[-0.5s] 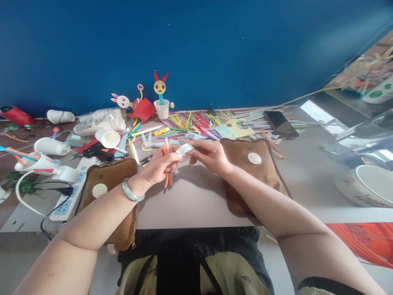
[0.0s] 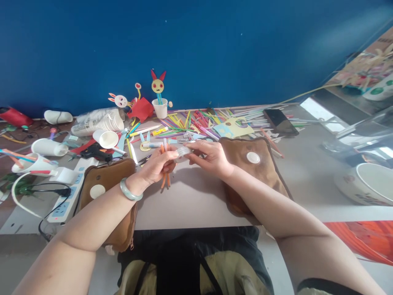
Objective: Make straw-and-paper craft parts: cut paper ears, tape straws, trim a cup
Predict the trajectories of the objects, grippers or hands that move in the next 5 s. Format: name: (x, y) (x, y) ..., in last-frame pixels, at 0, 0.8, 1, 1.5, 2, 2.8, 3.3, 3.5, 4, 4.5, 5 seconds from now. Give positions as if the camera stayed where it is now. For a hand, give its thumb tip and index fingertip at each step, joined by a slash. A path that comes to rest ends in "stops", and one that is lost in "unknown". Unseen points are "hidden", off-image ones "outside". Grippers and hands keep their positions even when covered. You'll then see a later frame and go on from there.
roll of clear tape: (183, 152) (188, 152) (189, 153) (187, 153) (185, 156) (187, 160) (185, 159) stops
left hand: (179, 153)/(177, 156) (182, 156)/(186, 153) (183, 159)/(187, 158) (183, 157)/(185, 159) (182, 161)/(183, 160) (185, 163)/(182, 160) (182, 161)/(181, 162) (183, 161)/(182, 162) (182, 164)/(181, 163) (182, 159)/(179, 163) (181, 155)/(178, 159)
right hand: (186, 155)/(182, 149) (185, 152)/(182, 145) (186, 149)/(180, 140) (187, 153)/(183, 148) (185, 154)/(184, 155) (187, 156)/(188, 151) (185, 156)/(189, 154) (184, 155)/(189, 154) (183, 156)/(189, 155) (184, 156)/(188, 156) (183, 166)/(186, 155)

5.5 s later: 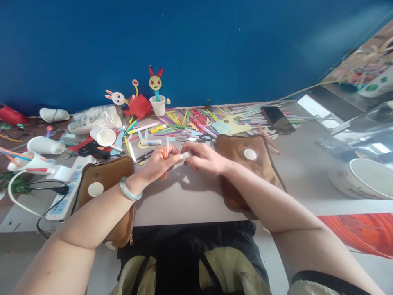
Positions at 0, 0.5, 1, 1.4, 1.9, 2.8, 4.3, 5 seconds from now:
right hand: (188, 160)/(184, 158) (188, 156)/(186, 158) (188, 156)/(185, 152) (180, 150)/(184, 153) (187, 150)/(188, 150) (185, 148)/(188, 146) (183, 153)/(183, 152) (184, 159)/(185, 155)

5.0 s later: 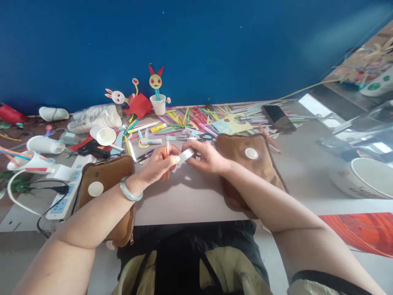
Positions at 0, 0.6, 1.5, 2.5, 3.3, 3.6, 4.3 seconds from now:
bunch of orange and pale straws: (166, 161) (165, 159) (163, 158) (161, 155) stops
left hand: (180, 157)/(180, 160) (182, 160)/(178, 164) (181, 159)/(175, 162) (179, 157)/(174, 159) stops
right hand: (185, 159)/(186, 155) (189, 160)/(187, 161) (188, 163)/(186, 168) (185, 158)/(183, 166) (182, 156)/(183, 163) (184, 158)/(182, 163) (185, 156)/(182, 159)

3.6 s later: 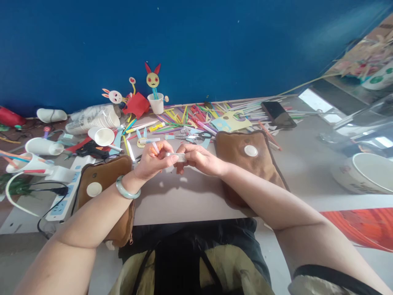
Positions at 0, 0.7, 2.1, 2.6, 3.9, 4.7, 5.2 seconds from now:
roll of clear tape: (180, 157) (180, 156) (180, 158) (180, 158) (173, 145) stops
bunch of orange and pale straws: (157, 152) (156, 153) (158, 153) (159, 153) (163, 157) (162, 156) (161, 154)
left hand: (176, 157)/(169, 157) (177, 155)/(170, 156) (179, 155)/(172, 158) (178, 155)/(172, 158) (182, 155)/(172, 151) stops
right hand: (182, 157)/(180, 162) (183, 155)/(179, 158) (179, 163)/(180, 162) (180, 162)/(179, 161) (182, 142)/(186, 145) (185, 138)/(187, 147) (182, 142)/(187, 145)

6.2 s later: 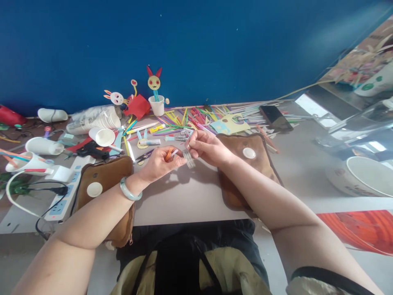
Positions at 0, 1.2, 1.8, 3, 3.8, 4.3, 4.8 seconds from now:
roll of clear tape: (189, 158) (188, 175) (192, 164) (195, 159) (196, 158) (196, 158) (193, 159)
bunch of orange and pale straws: (170, 154) (174, 168) (170, 159) (170, 163) (173, 164) (174, 168) (170, 165)
left hand: (185, 160)/(181, 159) (182, 185)/(178, 179) (176, 150)/(185, 152) (183, 151)/(188, 153) (185, 154)/(189, 154) (186, 155)/(190, 158) (182, 148)/(184, 156)
right hand: (190, 141)/(194, 144) (210, 140)/(212, 139) (202, 137)/(206, 139) (190, 144)/(190, 139) (189, 145)/(190, 144) (187, 147)/(188, 144) (190, 145)/(192, 136)

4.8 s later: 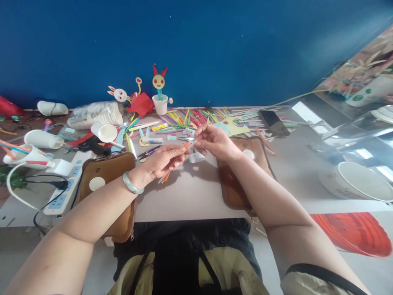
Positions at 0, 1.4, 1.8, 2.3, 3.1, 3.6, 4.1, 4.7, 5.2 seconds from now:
left hand: (187, 146)/(188, 154) (183, 141)/(184, 145) (182, 140)/(184, 146) (183, 142)/(187, 148) (185, 147)/(187, 148) (185, 143)/(182, 148) (185, 148)/(186, 151) (189, 150)/(187, 153) (188, 150)/(188, 152)
right hand: (195, 143)/(197, 136) (192, 148)/(188, 134) (191, 147)/(186, 140) (191, 150)/(181, 141) (192, 148)/(185, 142) (192, 150)/(182, 138) (191, 153)/(179, 141) stops

